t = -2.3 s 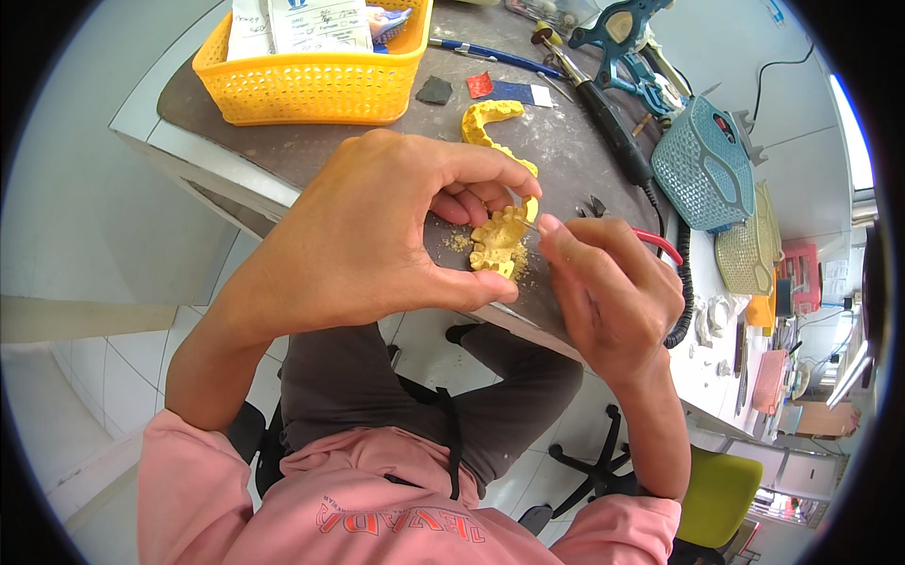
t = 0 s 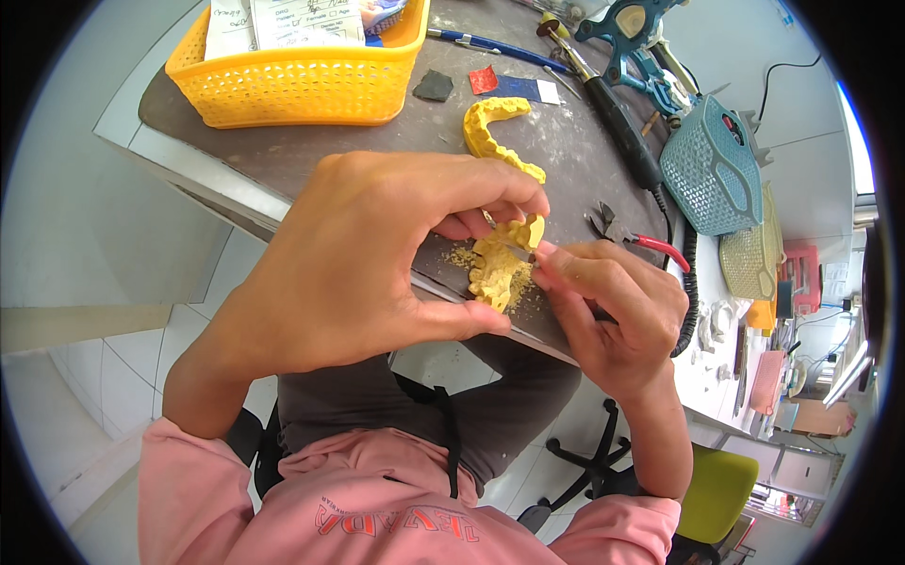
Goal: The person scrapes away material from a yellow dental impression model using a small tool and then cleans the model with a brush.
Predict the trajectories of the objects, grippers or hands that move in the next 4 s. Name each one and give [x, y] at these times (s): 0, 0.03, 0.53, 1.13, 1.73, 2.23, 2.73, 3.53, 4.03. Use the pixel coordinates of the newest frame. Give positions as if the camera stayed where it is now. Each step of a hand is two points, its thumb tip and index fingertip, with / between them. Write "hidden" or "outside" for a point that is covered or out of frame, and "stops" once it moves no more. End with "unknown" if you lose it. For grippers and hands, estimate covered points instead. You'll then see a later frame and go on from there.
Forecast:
metal scalpel: [526, 256] [526, 256] [535, 249] [525, 255] [524, 250] [522, 256] [526, 250] [514, 257] [510, 243]
left hand: [489, 321]/[521, 203] [488, 321]/[522, 204] [488, 319]/[517, 202] [489, 322]/[521, 203] [484, 319]/[512, 199] [482, 317]/[521, 204] [495, 323]/[519, 199] [487, 318]/[519, 203] [491, 318]/[503, 192]

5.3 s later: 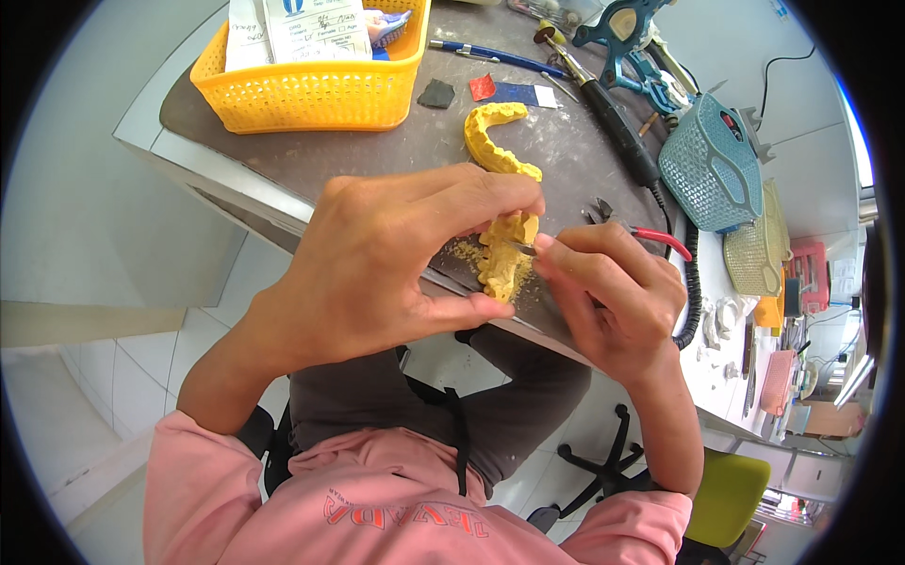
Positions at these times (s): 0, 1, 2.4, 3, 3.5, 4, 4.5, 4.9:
yellow dental model with broad palate: [506, 256] [507, 259] [503, 249] [499, 230] [496, 232] [498, 227] [492, 221] [494, 221]
metal scalpel: [527, 250] [529, 255] [516, 271] [514, 249] [523, 257] [521, 247] [510, 238] [510, 237]
left hand: [489, 303]/[521, 198] [492, 303]/[525, 209] [483, 301]/[514, 198] [490, 285]/[508, 181] [493, 288]/[516, 183] [489, 280]/[517, 179] [492, 277]/[513, 178] [494, 276]/[521, 174]
right hand: [548, 266]/[538, 244] [547, 272]/[541, 251] [542, 286]/[538, 266] [533, 277]/[539, 261] [547, 278]/[547, 265] [538, 280]/[540, 253] [525, 271]/[531, 254] [523, 271]/[531, 247]

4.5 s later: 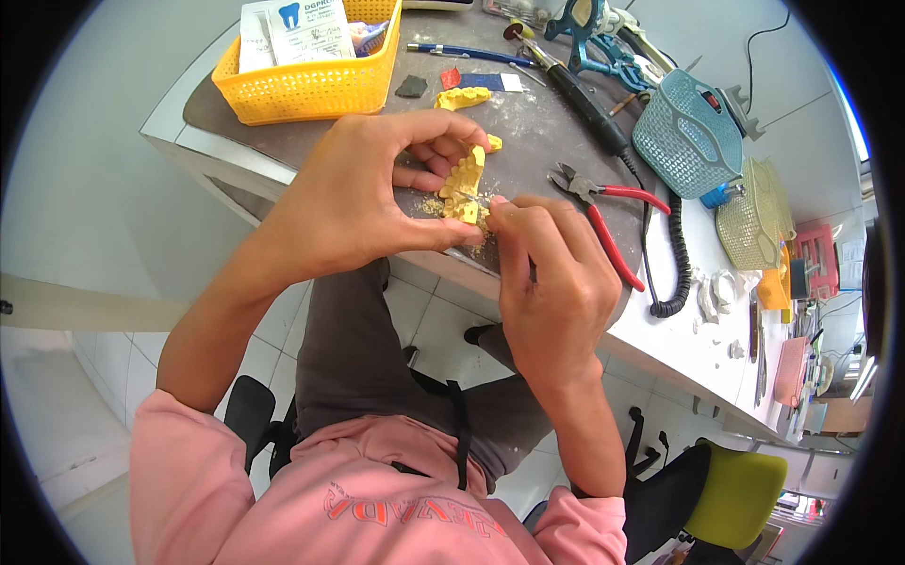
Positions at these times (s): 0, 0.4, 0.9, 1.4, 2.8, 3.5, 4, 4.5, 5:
metal scalpel: [482, 202] [484, 201] [541, 240] hidden [482, 203] [506, 232] [493, 217] [495, 198] [531, 212]
left hand: [467, 237]/[482, 149] [468, 235]/[489, 145] [467, 239]/[488, 148] [460, 241]/[487, 153] [465, 245]/[494, 148] [467, 251]/[493, 154] [469, 251]/[490, 151] [470, 246]/[488, 150] [475, 268]/[482, 160]
right hand: [501, 234]/[501, 214] [499, 235]/[501, 208] [515, 227]/[518, 211] [504, 257]/[500, 233] [502, 240]/[501, 206] [519, 241]/[518, 221] [513, 246]/[506, 217] [518, 232]/[512, 198] [543, 236]/[546, 211]

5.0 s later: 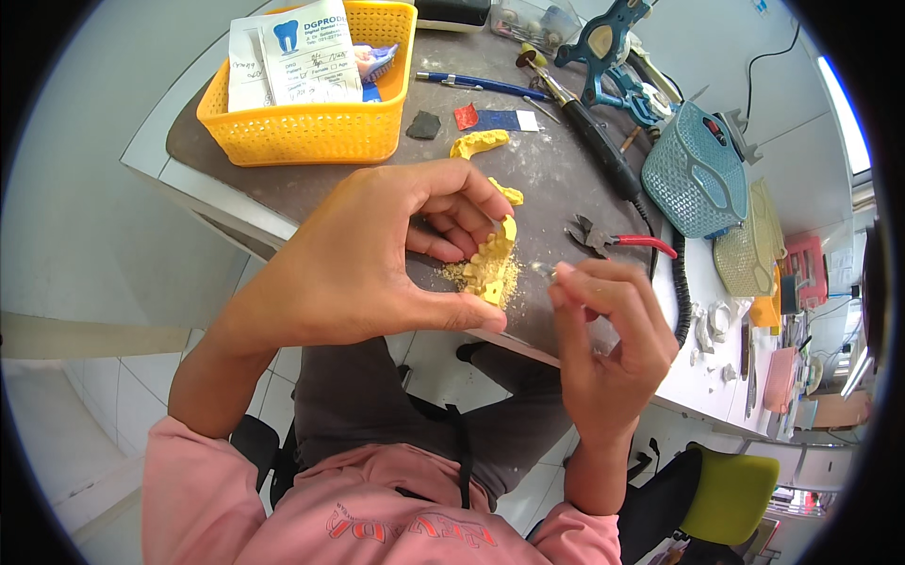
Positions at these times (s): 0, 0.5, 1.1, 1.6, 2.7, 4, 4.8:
yellow dental model with broad palate: [491, 263] [488, 263] [489, 274] [493, 283] [494, 285] [445, 223] hidden
metal scalpel: [546, 270] [509, 276] [514, 253] [514, 287] [514, 283] [630, 227] [589, 173]
left hand: [495, 335]/[498, 215] [494, 326]/[499, 219] [496, 345]/[491, 239] [503, 351]/[489, 246] [509, 349]/[483, 251] [484, 293]/[466, 173] [382, 192]/[436, 129]
right hand: [556, 292]/[562, 272] [533, 300]/[525, 276] [544, 285]/[544, 255] [537, 302]/[537, 284] [527, 309]/[529, 280] [608, 208]/[613, 199] [616, 178]/[619, 146]

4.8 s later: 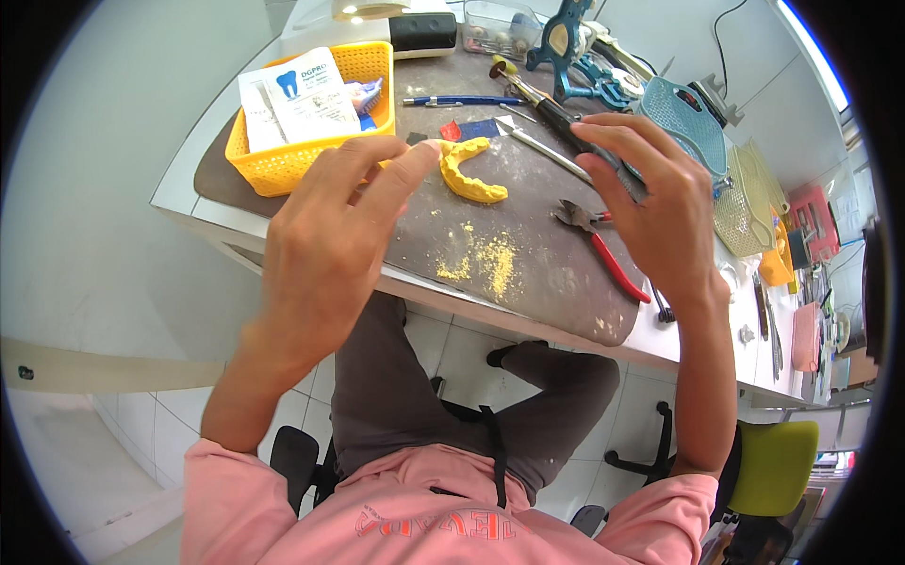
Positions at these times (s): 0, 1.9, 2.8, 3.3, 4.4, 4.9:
yellow dental model with broad palate: hidden [436, 335] [468, 368] [470, 381] [500, 387] [505, 391]
pale orange cleaning brush: hidden [549, 82] [531, 390] [481, 407] [529, 367] [539, 359]
left hand: [389, 205]/[422, 147] [433, 351]/[431, 296] [466, 372]/[469, 336] [475, 390]/[487, 366] [465, 384]/[451, 343] [484, 396]/[492, 368]
right hand: [586, 161]/[583, 133] [587, 96]/[592, 91] [562, 411]/[558, 394] [531, 421]/[526, 402] [503, 401]/[509, 382] [508, 399]/[515, 374]

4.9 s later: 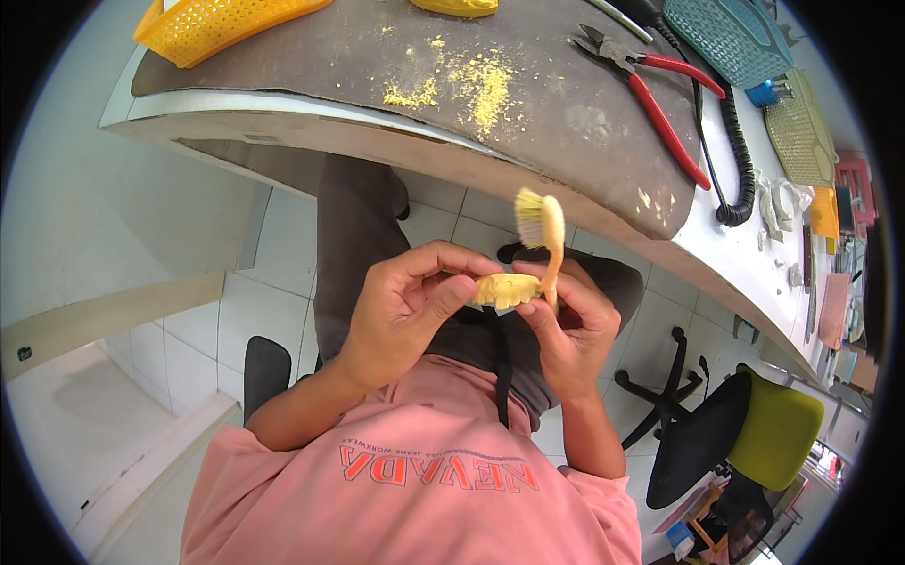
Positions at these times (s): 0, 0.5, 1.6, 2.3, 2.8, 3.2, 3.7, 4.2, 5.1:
yellow dental model with broad palate: [505, 290] [474, 275] [439, 247] [476, 277] [405, 247] outside outside outside hidden
yellow horseshoe-shaped dental model: [452, 6] [452, 6] [452, 6] [452, 6] [452, 6] [452, 6] outside [450, 129] [464, 266]
pale orange cleaning brush: [553, 250] [527, 278] [493, 289] [490, 312] [735, 236] outside outside [496, 259] [534, 294]
left hand: [476, 295]/[488, 257] [473, 312]/[461, 219] [446, 268]/[433, 224] [477, 310]/[461, 237] [408, 287]/[400, 186] unknown
right hand: [510, 300]/[520, 268] [560, 320]/[558, 279] [534, 325]/[530, 294] [538, 335]/[537, 299] [734, 293]/[728, 284] [636, 16]/[637, 9] [460, 18]/outside [505, 234]/[496, 156] [541, 325]/[537, 309]

